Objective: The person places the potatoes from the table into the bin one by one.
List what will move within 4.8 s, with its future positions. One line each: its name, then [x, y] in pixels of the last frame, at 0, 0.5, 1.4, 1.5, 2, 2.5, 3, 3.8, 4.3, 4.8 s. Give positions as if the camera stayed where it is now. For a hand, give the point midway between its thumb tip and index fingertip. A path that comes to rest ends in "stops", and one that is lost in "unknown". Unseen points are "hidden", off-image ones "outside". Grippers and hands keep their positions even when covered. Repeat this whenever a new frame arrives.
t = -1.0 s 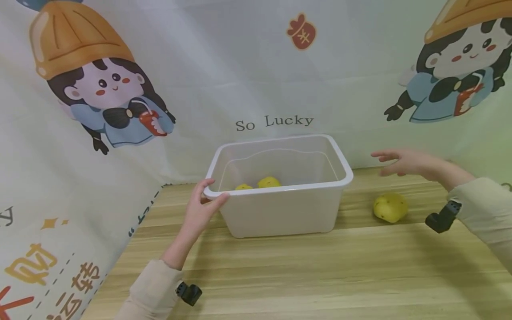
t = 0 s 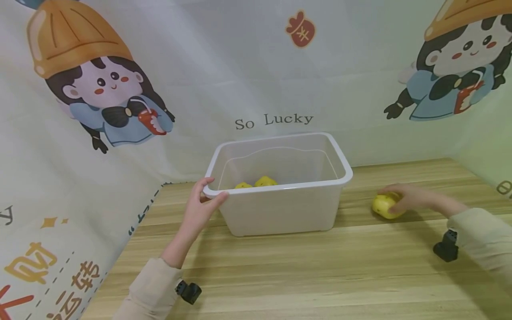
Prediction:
yellow potato: [388, 205] [386, 206] [384, 192] [383, 188] [381, 172] [378, 159] [374, 150] [360, 144] [348, 144] [339, 141]
right hand: [366, 199] [364, 201] [362, 190] [362, 185] [359, 169] [354, 157] [349, 150] [335, 143] [324, 143] [315, 141]

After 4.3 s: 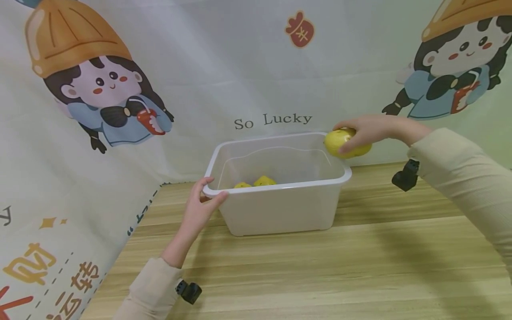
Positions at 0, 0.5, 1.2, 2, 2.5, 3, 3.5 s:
yellow potato: [347, 143] [338, 140] [324, 140] [311, 147] [304, 151] [299, 154] hidden
right hand: [323, 143] [314, 141] [302, 140] [291, 146] [284, 151] [279, 153] [277, 147]

